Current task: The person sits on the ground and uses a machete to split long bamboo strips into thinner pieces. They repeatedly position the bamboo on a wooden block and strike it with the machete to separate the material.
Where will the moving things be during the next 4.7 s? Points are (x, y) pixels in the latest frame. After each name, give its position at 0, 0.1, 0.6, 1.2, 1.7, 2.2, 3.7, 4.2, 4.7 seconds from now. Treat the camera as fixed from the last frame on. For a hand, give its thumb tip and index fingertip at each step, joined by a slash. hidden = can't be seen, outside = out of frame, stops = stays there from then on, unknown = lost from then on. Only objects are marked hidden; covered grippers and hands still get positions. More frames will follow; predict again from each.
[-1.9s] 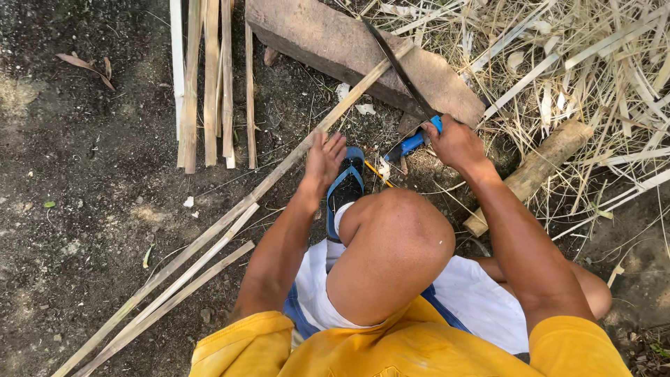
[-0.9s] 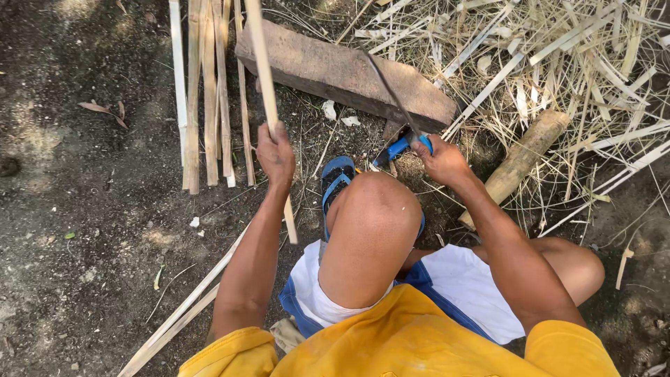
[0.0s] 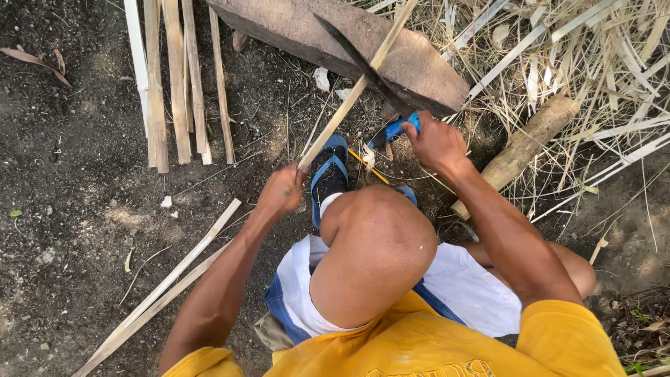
machete with blue handle: (381, 84) (366, 108) (322, 151) (435, 61) (377, 102) (377, 101) (347, 132) (353, 119) (444, 70)
long tan bamboo strip: (351, 96) (352, 96) (321, 126) (310, 151) (316, 133) (320, 128) (297, 156) (295, 160) (285, 171)
left hand: (303, 163)/(300, 177) (303, 165)/(300, 175) (293, 159)/(286, 167) (286, 190)/(275, 184) (291, 172)/(285, 172) (297, 167)/(297, 170) (290, 171)/(297, 174) (295, 166)/(286, 174) (271, 184)/(269, 196)
right hand: (397, 130)/(414, 132) (387, 139)/(404, 138) (374, 165)/(392, 154) (453, 102)/(468, 105) (400, 142)/(418, 137) (401, 137)/(418, 136) (398, 158)/(416, 150) (394, 155)/(408, 144) (446, 113)/(462, 119)

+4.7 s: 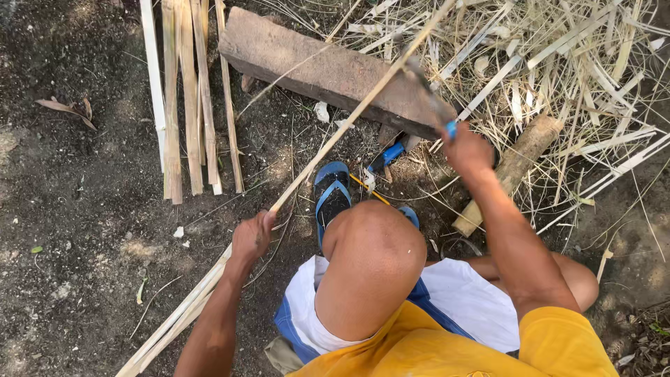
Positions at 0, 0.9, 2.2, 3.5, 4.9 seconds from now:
machete with blue handle: (431, 94) (416, 85) (375, 117) (410, 100) (437, 80)
long tan bamboo strip: (288, 194) (290, 193) (316, 168) (279, 190) (282, 200)
left hand: (275, 206)/(273, 218) (288, 203)/(282, 210) (341, 144)/(335, 126) (280, 199)/(277, 198) (289, 200)/(281, 206)
right hand: (436, 132)/(453, 137) (429, 126)/(449, 127) (397, 165)/(413, 160) (426, 128)/(443, 127) (446, 112)/(461, 120)

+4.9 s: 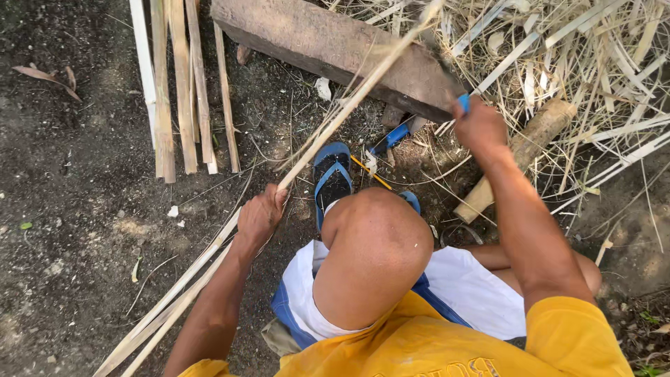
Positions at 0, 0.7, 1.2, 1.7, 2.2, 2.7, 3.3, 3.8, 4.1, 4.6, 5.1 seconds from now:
machete with blue handle: (445, 65) (394, 100) (437, 72) (411, 86) (339, 152) (394, 83) (434, 71) (440, 82) (392, 102) (419, 82) (493, 68)
long tan bamboo strip: (281, 188) (284, 188) (311, 161) (299, 186) (308, 184) (293, 186) (282, 195) (270, 201) (272, 193) (278, 195) (271, 201)
left hand: (287, 189)/(279, 195) (287, 184)/(291, 193) (340, 130)/(333, 142) (320, 163)/(316, 184) (326, 165)/(321, 184) (309, 168)/(304, 192) (292, 186)/(287, 211) (285, 183)/(280, 190) (292, 174)/(292, 170) (315, 178)/(304, 162) (301, 185)/(292, 184)
right hand: (452, 100)/(468, 108) (417, 132)/(431, 126) (443, 119)/(455, 123) (430, 131)/(446, 133) (401, 158)/(410, 149) (412, 131)/(428, 129) (450, 115)/(468, 123) (449, 118)/(458, 121) (418, 145)/(435, 145) (437, 123)/(455, 126) (480, 108)/(480, 114)

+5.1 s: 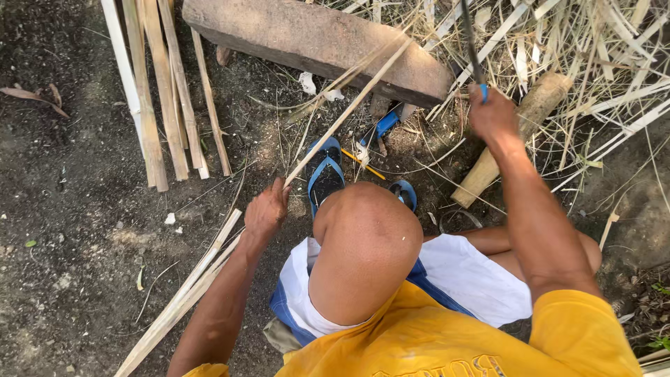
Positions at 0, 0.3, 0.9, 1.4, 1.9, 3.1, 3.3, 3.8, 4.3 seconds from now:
machete with blue handle: (472, 50) (329, 148) (380, 71) (299, 111) (283, 113) (380, 64) (378, 82) (377, 90) (390, 91)
long tan bamboo strip: (267, 204) (295, 184) (256, 221) (174, 322) (173, 338) stops
bunch of thin bamboo shavings: hidden hidden hidden (206, 117) (206, 117) (344, 75) (359, 81) (338, 104) hidden
left hand: (289, 187)/(281, 186) (312, 166)/(310, 172) (328, 135)/(320, 119) (264, 208)/(258, 206) (258, 180)/(257, 181) (335, 92)/(335, 94) (342, 99)/(340, 103) (324, 100)/(320, 99) (412, 24)/(409, 17)
right hand: (463, 93)/(465, 99) (378, 167)/(387, 149) (398, 124)/(414, 124) (340, 150)/(356, 142) (322, 150)/(339, 142) (384, 127)/(387, 107) (392, 131)/(401, 132) (394, 138)/(400, 139) (396, 134)/(403, 132)

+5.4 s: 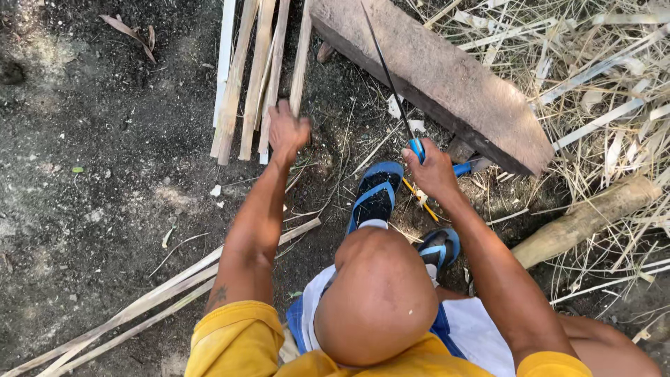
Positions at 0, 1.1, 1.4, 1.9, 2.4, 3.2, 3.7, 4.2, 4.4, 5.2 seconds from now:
machete with blue handle: (394, 89) (496, 130) (420, 143) (438, 138) (434, 129) (474, 110) (484, 105) (512, 110) (506, 110) (438, 128)
long pale bamboo strip: (300, 61) (454, 133) (433, 142) (423, 149) (432, 149) (419, 148) (383, 152) (377, 168) (390, 162) (341, 183)
left hand: (302, 120)/(288, 113) (406, 164)/(409, 170) (395, 167)/(390, 180) (375, 182)/(372, 195) (429, 155)/(427, 170) (377, 180)/(368, 193) (379, 174)/(364, 155) (361, 196)/(365, 179) (429, 170)/(439, 151) (359, 178)/(355, 171)
right hand: (405, 151)/(414, 153) (492, 188)/(505, 192) (461, 190)/(478, 186) (472, 184)/(488, 182) (459, 176)/(474, 178) (482, 165)/(500, 169) (484, 158)/(500, 164) (511, 158)/(530, 159) (497, 157)/(519, 161) (452, 181)/(468, 183)

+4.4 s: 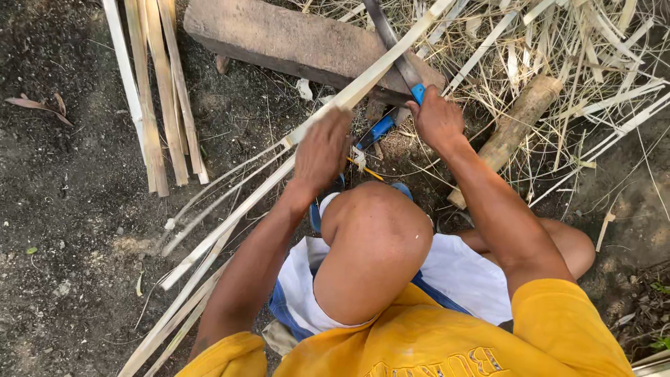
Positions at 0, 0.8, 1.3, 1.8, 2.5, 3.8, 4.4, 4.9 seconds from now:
machete with blue handle: (398, 58) (346, 98) (392, 66) (392, 59) (309, 145) (378, 84) (392, 65) (308, 127)
long pale bamboo strip: (309, 147) (280, 184) (277, 190) (271, 175) (295, 184) (311, 186) (309, 181) (309, 169)
left hand: (345, 139)/(344, 118) (293, 173)/(286, 168) (272, 193)/(256, 182) (338, 128)/(317, 108) (303, 178)/(289, 175) (320, 167)/(320, 187) (319, 182)/(317, 200) (310, 167)/(307, 187)
right hand: (408, 104)/(430, 100) (378, 142)/(395, 139) (419, 102)/(441, 100) (410, 103)/(431, 102) (364, 173)/(375, 158) (398, 127)/(411, 123) (409, 103)/(429, 105) (371, 154)/(387, 143)

